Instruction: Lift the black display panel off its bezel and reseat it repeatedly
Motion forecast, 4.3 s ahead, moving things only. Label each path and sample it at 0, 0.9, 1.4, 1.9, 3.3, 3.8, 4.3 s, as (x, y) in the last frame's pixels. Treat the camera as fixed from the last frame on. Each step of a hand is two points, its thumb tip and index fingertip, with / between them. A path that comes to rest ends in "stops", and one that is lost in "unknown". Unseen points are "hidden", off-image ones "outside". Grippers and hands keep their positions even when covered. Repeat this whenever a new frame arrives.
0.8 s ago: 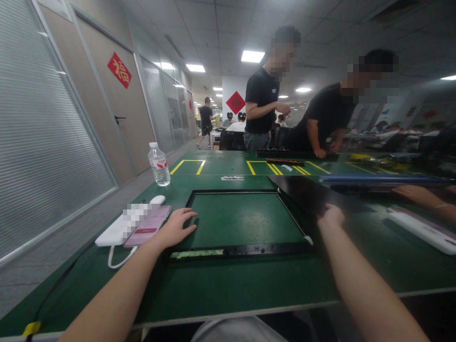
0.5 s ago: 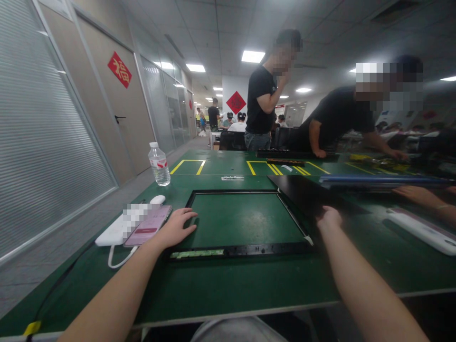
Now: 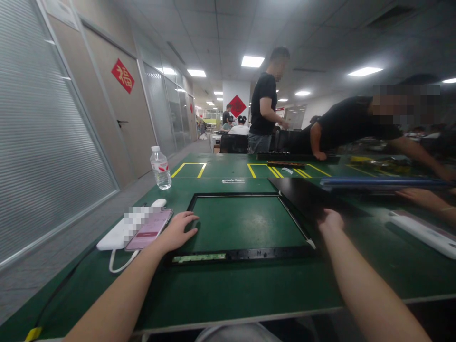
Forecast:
black display panel: (311, 196) (296, 185) (258, 200) (238, 204) (236, 209) (239, 211) (240, 213)
left hand: (197, 229)/(199, 220) (199, 221)/(200, 213) (188, 203)/(202, 208) (176, 204)/(180, 200) (190, 210)/(191, 202) (193, 212)/(194, 206) (193, 216)/(194, 211)
right hand: (322, 212)/(328, 209) (323, 198)/(324, 196) (319, 197)/(316, 196) (296, 199)/(287, 200) (298, 208)/(298, 212) (299, 208)/(301, 215) (296, 210)/(300, 219)

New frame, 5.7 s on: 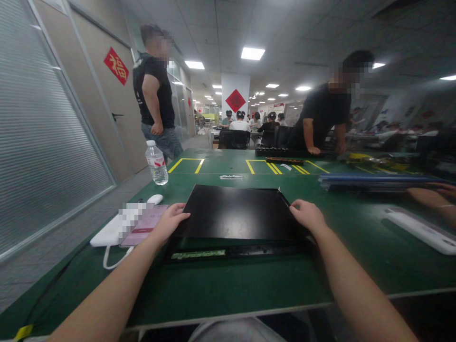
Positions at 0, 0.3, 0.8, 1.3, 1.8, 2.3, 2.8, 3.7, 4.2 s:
left hand: (193, 214)/(189, 206) (193, 214)/(189, 207) (193, 214)/(189, 207) (192, 215)/(190, 207) (189, 209)/(190, 203) (189, 213)/(188, 208) (192, 220)/(190, 216) stops

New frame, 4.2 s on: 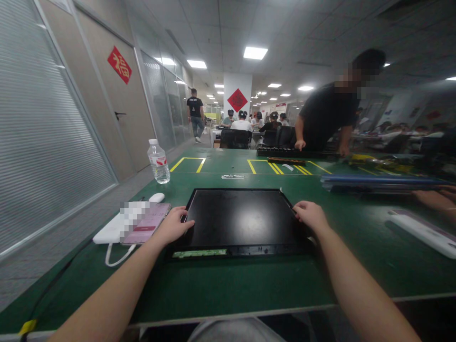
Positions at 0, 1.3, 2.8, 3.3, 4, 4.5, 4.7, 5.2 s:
left hand: (194, 222)/(191, 218) (193, 222)/(191, 219) (198, 227)/(196, 212) (199, 242)/(205, 221) (198, 248)/(206, 220) unknown
right hand: (295, 208)/(294, 213) (296, 209)/(294, 212) (296, 209)/(293, 212) (289, 212)/(285, 211) stops

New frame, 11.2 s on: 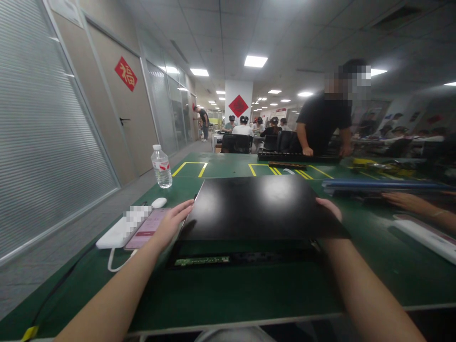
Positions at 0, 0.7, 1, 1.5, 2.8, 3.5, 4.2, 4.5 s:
black display panel: (255, 205) (304, 198) (319, 196) (317, 197) (308, 198) (312, 200) (286, 188) (275, 192)
left hand: (194, 208)/(195, 201) (205, 235)/(206, 220) (205, 235)/(206, 220) (206, 236)/(207, 221) (206, 235)/(206, 223) (206, 234)/(206, 223) (195, 208)/(198, 206) (179, 199)/(194, 203)

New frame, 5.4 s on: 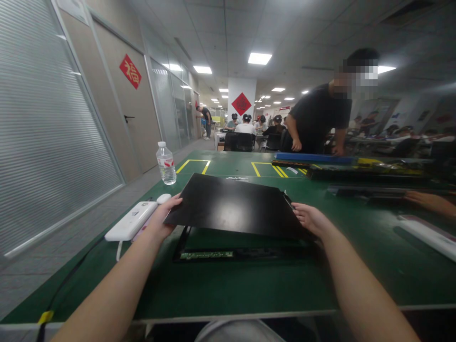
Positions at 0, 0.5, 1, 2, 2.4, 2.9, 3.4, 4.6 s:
black display panel: (234, 203) (235, 206) (242, 211) (243, 214) stops
left hand: (185, 202)/(188, 194) (188, 205)/(188, 196) (198, 210)/(196, 202) (201, 215)/(198, 208) stops
right hand: (293, 210)/(290, 206) (299, 208)/(296, 203) (303, 207)/(301, 206) (302, 212)/(299, 210) stops

